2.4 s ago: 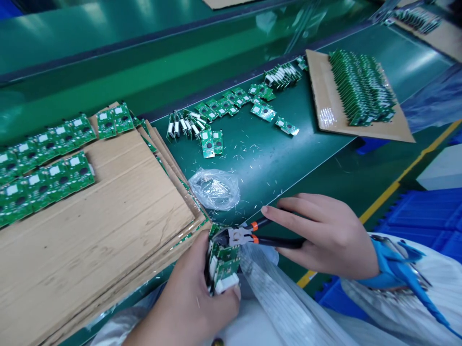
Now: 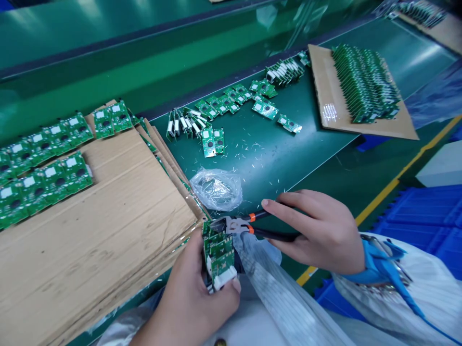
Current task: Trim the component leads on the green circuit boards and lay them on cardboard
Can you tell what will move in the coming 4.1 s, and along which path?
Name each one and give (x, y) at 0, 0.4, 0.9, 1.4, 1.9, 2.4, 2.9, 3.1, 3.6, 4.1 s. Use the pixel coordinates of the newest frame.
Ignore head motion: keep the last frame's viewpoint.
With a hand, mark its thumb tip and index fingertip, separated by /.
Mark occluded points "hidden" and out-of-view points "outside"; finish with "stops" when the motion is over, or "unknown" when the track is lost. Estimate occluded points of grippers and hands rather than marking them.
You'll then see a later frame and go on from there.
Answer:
orange and black cutting pliers: (250, 225) (251, 224) (258, 222) (262, 221) (263, 225) (262, 226) (272, 225) (269, 226) (269, 227) (257, 227)
stack of green circuit boards: (219, 256) (222, 253) (220, 250) (220, 268) (223, 285) (225, 291) (226, 289) (226, 289) (226, 290) (228, 278)
left hand: (241, 274)/(227, 234) (242, 273)/(233, 236) (235, 273)/(232, 232) (240, 298)/(226, 241) (221, 314)/(216, 238) (209, 321)/(200, 242) (207, 321)/(203, 238) (206, 320)/(204, 237) (216, 323)/(214, 236) (226, 302)/(214, 230)
right hand: (268, 222)/(262, 204) (270, 224)/(260, 206) (279, 227)/(266, 204) (279, 229)/(270, 195) (279, 226)/(271, 193) (281, 224)/(269, 195) (291, 224)/(278, 196) (288, 223)/(277, 194) (290, 223)/(270, 197) (275, 231)/(267, 201)

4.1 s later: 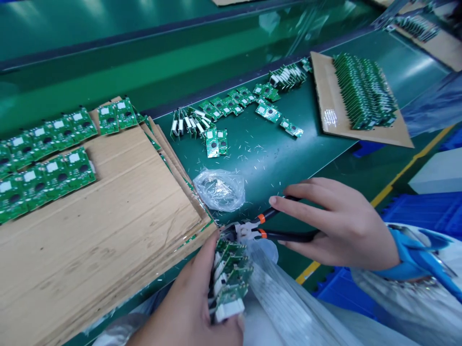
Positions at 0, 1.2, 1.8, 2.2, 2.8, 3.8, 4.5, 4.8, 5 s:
orange and black cutting pliers: (261, 228) (276, 230) (271, 157) (264, 156) stops
stack of green circuit boards: (230, 279) (243, 284) (182, 337) (116, 305) outside outside (14, 286) (8, 292) (8, 292)
green circuit board: hidden hidden hidden hidden hidden outside (89, 165) (87, 164) (85, 163)
left hand: (228, 303)/(217, 230) (248, 321)/(255, 268) unknown
right hand: (278, 232)/(272, 202) (301, 248)/(274, 214) (276, 172)/(281, 150) (217, 233)/(213, 196) unknown

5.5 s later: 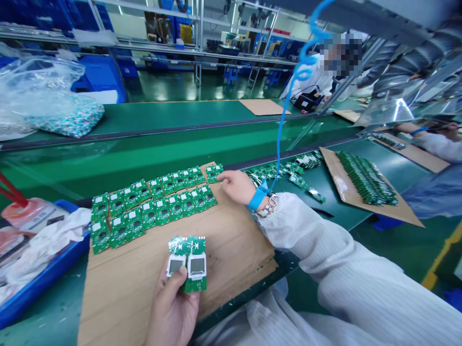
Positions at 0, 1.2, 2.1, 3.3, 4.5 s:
stack of green circuit boards: (187, 263) (182, 255) (178, 261) (192, 252) (93, 287)
green circuit board: hidden (205, 249) (223, 190) (224, 195) (224, 195)
left hand: (188, 265)/(177, 261) (202, 253)/(185, 243) (195, 259)/(181, 252) (203, 256)/(195, 244) (105, 288)/(72, 278)
right hand: (225, 182)/(217, 177) (197, 268)/(189, 231) (223, 189)/(219, 187) (215, 245)/(217, 249) (232, 189)/(232, 192)

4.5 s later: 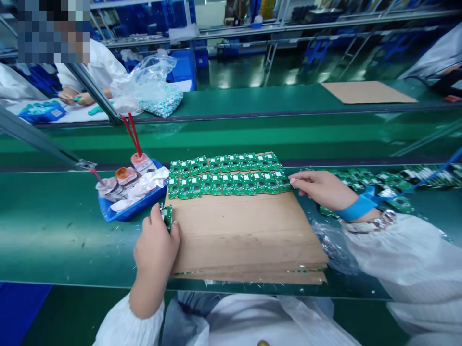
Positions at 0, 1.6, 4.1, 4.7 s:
stack of green circuit boards: (166, 216) (181, 221) hidden hidden
left hand: (172, 220)/(156, 206) (194, 230)/(182, 209) unknown
right hand: (289, 180)/(287, 183) (303, 201)/(295, 203) (324, 198)/(342, 195) (323, 199)/(332, 196)

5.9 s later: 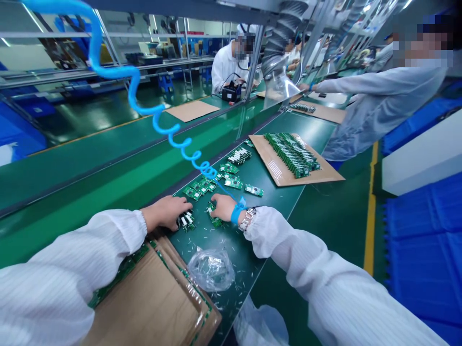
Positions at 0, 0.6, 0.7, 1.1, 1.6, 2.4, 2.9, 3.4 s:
left hand: (174, 227)/(189, 212) (178, 228)/(188, 208) (180, 227)/(185, 206) (185, 226)/(181, 209) (189, 224)/(186, 208) unknown
right hand: (208, 207)/(211, 202) (191, 208)/(192, 202) (190, 209)/(192, 202) (190, 235)/(183, 200) (193, 233)/(187, 209) (194, 233)/(188, 203) stops

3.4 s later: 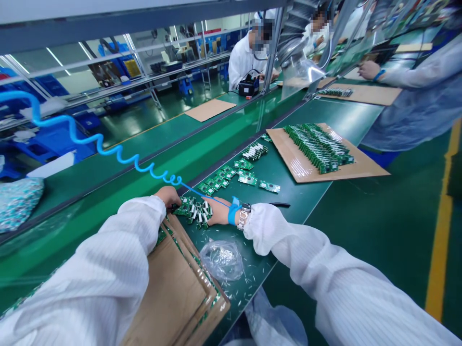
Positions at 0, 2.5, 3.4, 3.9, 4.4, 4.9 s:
bunch of green circuit boards with white displays: (196, 210) (204, 209) (203, 208) (202, 206) (199, 205) (195, 198)
left hand: (182, 204)/(177, 204) (205, 214)/(200, 201) (201, 208)/(194, 197) (196, 205)/(190, 199) (193, 206)/(188, 202) (190, 204)/(188, 195)
right hand: (208, 225)/(202, 198) (210, 228)/(201, 198) (207, 222)/(201, 199) (206, 220)/(203, 199) (205, 212)/(206, 198) (196, 208)/(201, 204)

